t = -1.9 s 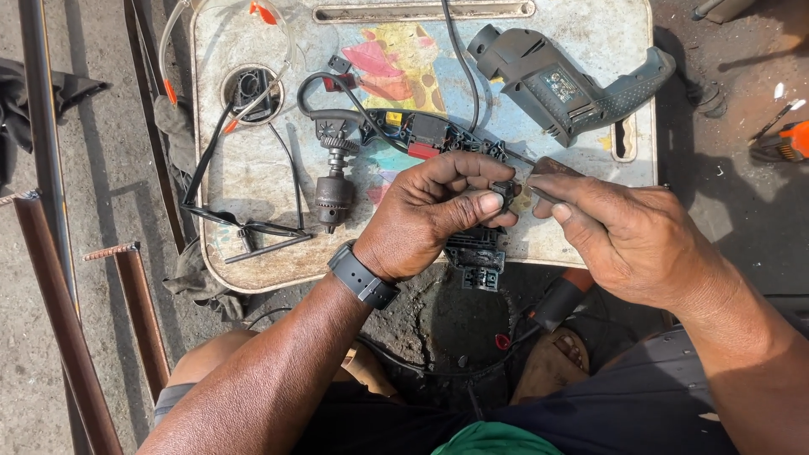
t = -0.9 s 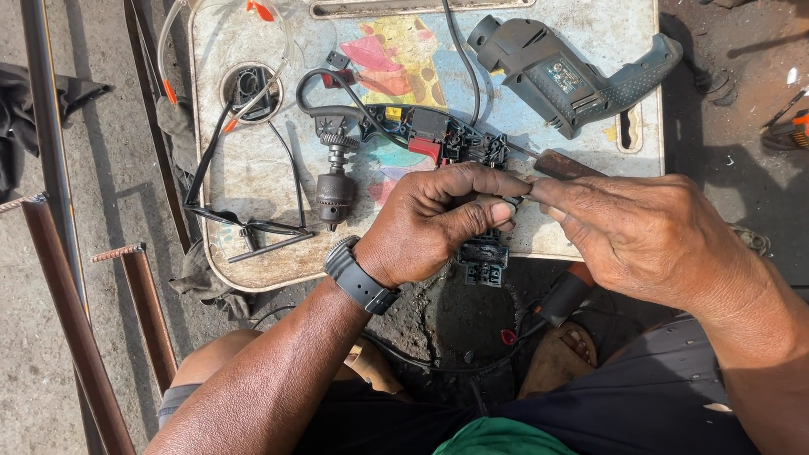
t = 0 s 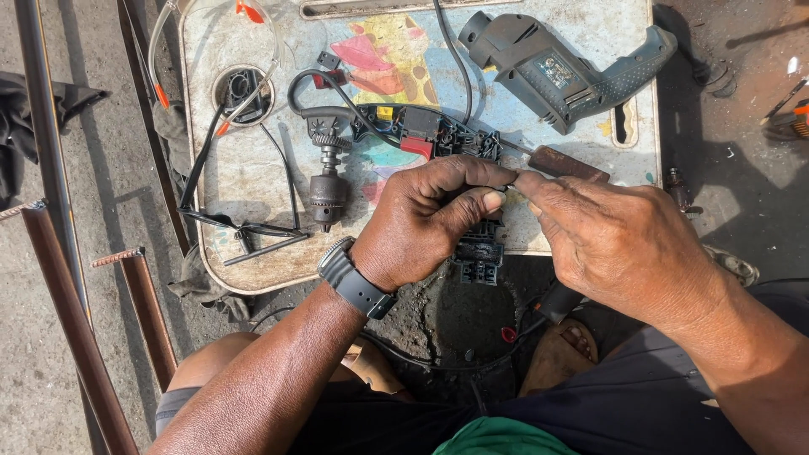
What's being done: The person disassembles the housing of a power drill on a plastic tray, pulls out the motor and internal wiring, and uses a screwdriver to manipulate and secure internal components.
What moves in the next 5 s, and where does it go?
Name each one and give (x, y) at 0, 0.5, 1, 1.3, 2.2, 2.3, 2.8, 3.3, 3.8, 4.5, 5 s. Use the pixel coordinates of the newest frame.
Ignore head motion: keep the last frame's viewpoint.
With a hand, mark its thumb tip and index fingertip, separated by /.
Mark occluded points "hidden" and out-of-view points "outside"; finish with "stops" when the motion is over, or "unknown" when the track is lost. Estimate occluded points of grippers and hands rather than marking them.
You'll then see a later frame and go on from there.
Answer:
small black plastic brush holder: (503, 191) (497, 163) (406, 124) (359, 105) (530, 290) (528, 290) (512, 286) (394, 251) (429, 230) (437, 226) (441, 230)
thin metal hand tool: (528, 197) (520, 164) (577, 104) (605, 99) (576, 172) (575, 173) (614, 174) (595, 213) (532, 211) (540, 228) (540, 231)
open drill housing half with motor and wiring: (456, 148) (456, 148) (456, 148) (456, 148) (456, 148) (456, 148) (456, 148) (456, 148) (449, 132) (450, 142) (455, 153)
left hand: (499, 201)/(511, 182) (496, 175)/(506, 151) (396, 126)/(400, 108) (342, 100)/(341, 92) (539, 301)/(534, 286) (538, 300)/(535, 283) (519, 285)/(529, 288) (405, 258)/(393, 242) (436, 237)/(430, 222) (443, 233)/(442, 219) (447, 237)/(447, 223)
right hand: (550, 216)/(524, 175) (537, 176)/(516, 145) (578, 125)/(574, 80) (608, 125)/(605, 79) (589, 201)/(576, 157) (587, 198)/(573, 158) (613, 194)/(604, 156) (584, 223)/(575, 194) (496, 231)/(499, 198) (490, 246)/(517, 196) (491, 249)/(522, 196)

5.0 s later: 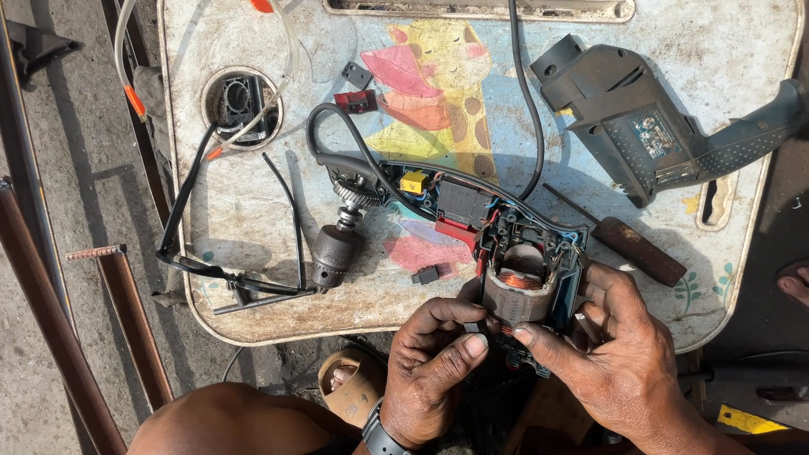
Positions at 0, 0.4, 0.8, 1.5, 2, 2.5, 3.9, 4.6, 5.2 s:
small black plastic brush holder: (474, 330) (472, 326) (480, 319) (444, 309) (514, 339) (539, 381) (547, 400) (552, 430) (545, 422)
thin metal hand tool: (587, 329) (577, 324) (576, 293) (691, 263) (676, 350) (601, 384) (594, 406) outside (590, 439)
open drill housing half with motor and wiring: (508, 250) (508, 248) (509, 232) stops
left hand: (482, 345)/(481, 318) (480, 341)/(480, 316) (488, 337)/(485, 307) (456, 324)/(447, 288) (521, 363)/(522, 307) (536, 410)/(547, 344) (549, 425)/(563, 380) outside/(566, 398) (547, 452)/(561, 402)
right hand: (525, 337)/(570, 273) (520, 332)/(557, 274) (525, 303)/(543, 254) (707, 267)/(698, 255) (660, 350)/(649, 321) (607, 387)/(587, 374) (618, 404)/(583, 389) outside/(604, 449) (630, 447)/(590, 427)

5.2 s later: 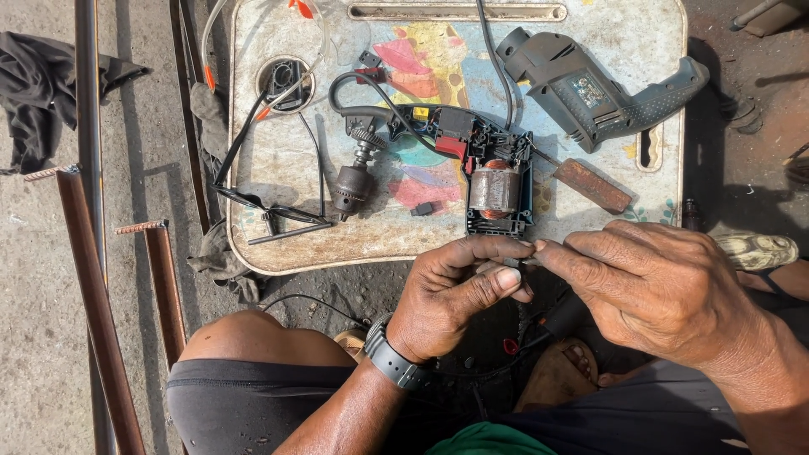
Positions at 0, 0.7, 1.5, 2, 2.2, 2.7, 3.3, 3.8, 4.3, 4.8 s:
small black plastic brush holder: (512, 264) (509, 247) (517, 264) (516, 251) (515, 246) (515, 255) (520, 258) (522, 244) (526, 258) (526, 249)
thin metal hand tool: (544, 263) (531, 252) (550, 264) (540, 254) (539, 248) (551, 262) (551, 262) (551, 249) (558, 260) (550, 254)
left hand: (514, 281)/(524, 252) (503, 255)/(511, 232) (509, 269)/(526, 243) (512, 261)/(522, 236) (511, 259)/(517, 226) (514, 270)/(522, 234) (518, 271)/(525, 242) (518, 258)/(522, 224) (524, 272)/(535, 240) (520, 256)/(529, 230)
right hand: (573, 265)/(541, 249) (557, 249)/(522, 235) (569, 257)/(544, 246) (567, 251)/(532, 234) (563, 246)/(529, 229) (571, 252)/(544, 241) (572, 255)/(547, 247) (559, 242)/(537, 229) (587, 254)/(553, 245) (575, 243)/(540, 235)

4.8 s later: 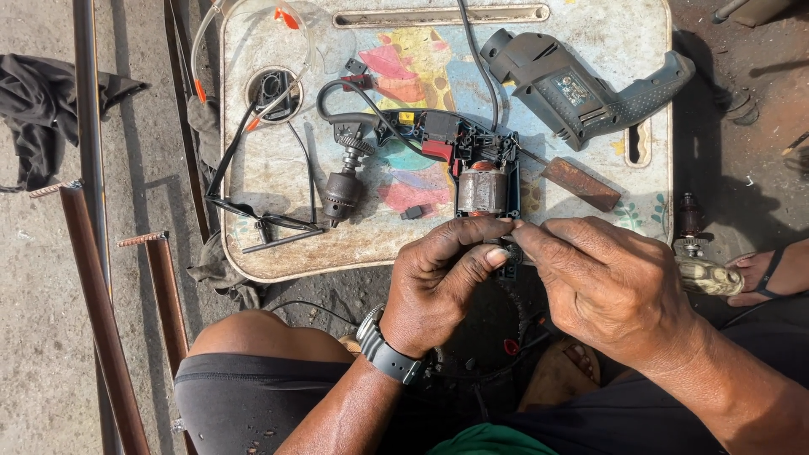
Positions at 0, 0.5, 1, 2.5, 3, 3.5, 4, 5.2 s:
small black plastic brush holder: (506, 246) (509, 254) (510, 254) (497, 232) (508, 233) (508, 233) (508, 253) (452, 208)
thin metal hand tool: (528, 252) (546, 258) (546, 259) (535, 247) (542, 243) (553, 243) (552, 260) (570, 143)
left hand: (499, 254)/(508, 228) (510, 270)/(517, 230) (507, 275)/(509, 242) (503, 250)/(495, 219) (508, 249)/(504, 219) (507, 251)/(511, 213) (511, 269)/(520, 236) (451, 219)/(446, 205)
right hand: (552, 240)/(517, 233) (562, 247)/(538, 236) (567, 259)/(539, 246) (526, 249)/(512, 220) (529, 248)/(521, 220) (543, 248)/(519, 221) (528, 248)/(521, 244) (549, 148)/(551, 145)

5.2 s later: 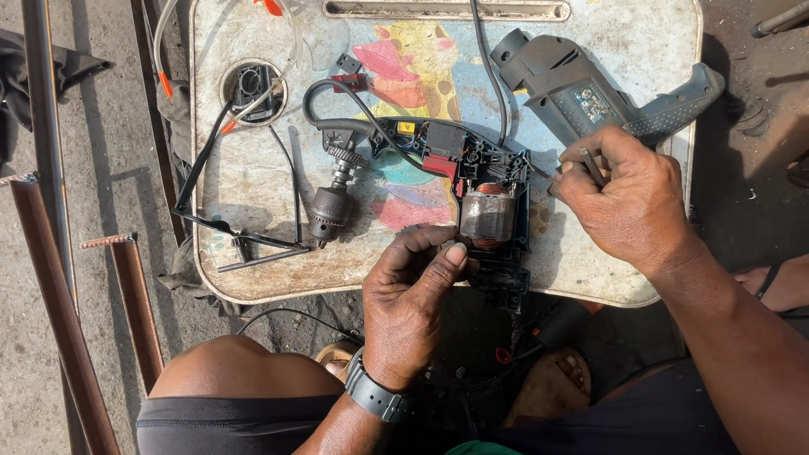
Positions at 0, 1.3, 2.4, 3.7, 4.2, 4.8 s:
small black plastic brush holder: (460, 243) (438, 182) (453, 175) (452, 169) (447, 163) (443, 161)
thin metal hand tool: (592, 167) (490, 152) (485, 154) (599, 123) (552, 137) (494, 150)
left hand: (460, 256)/(453, 238) (428, 187)/(422, 176) (453, 181)/(438, 161) (449, 176)/(440, 161) (440, 165)/(428, 152) (436, 165)/(423, 152)
right hand: (567, 170)/(570, 168) (475, 156)/(458, 152) (471, 151)/(472, 153) (561, 134)/(549, 115) (549, 143)/(519, 145) (486, 150)/(475, 135)

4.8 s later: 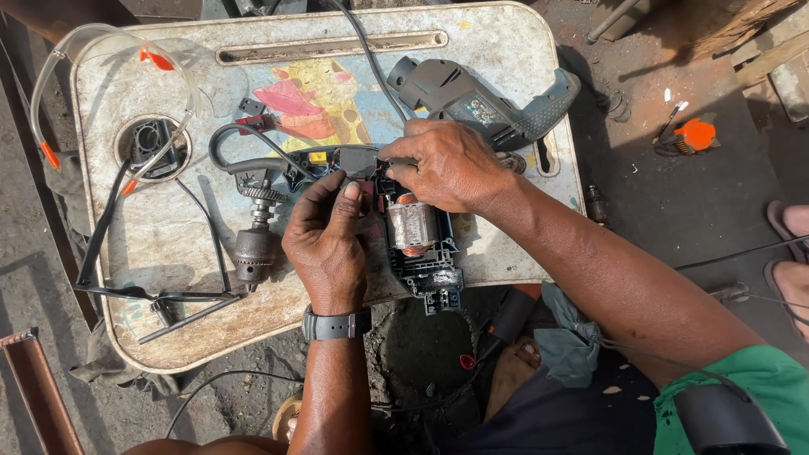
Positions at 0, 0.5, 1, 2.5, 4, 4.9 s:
thin metal hand tool: (403, 163) (397, 170) (390, 171) (392, 173) (395, 163) (411, 144)
left hand: (350, 186)/(337, 176) (357, 184)/(343, 174) (366, 188)/(348, 173) (365, 190)/(352, 177) stops
right hand: (396, 165)/(383, 153) (386, 170)/(383, 171) (382, 166)/(381, 171) (384, 167)/(383, 172) (379, 156)/(375, 158) (404, 150)/(395, 145)

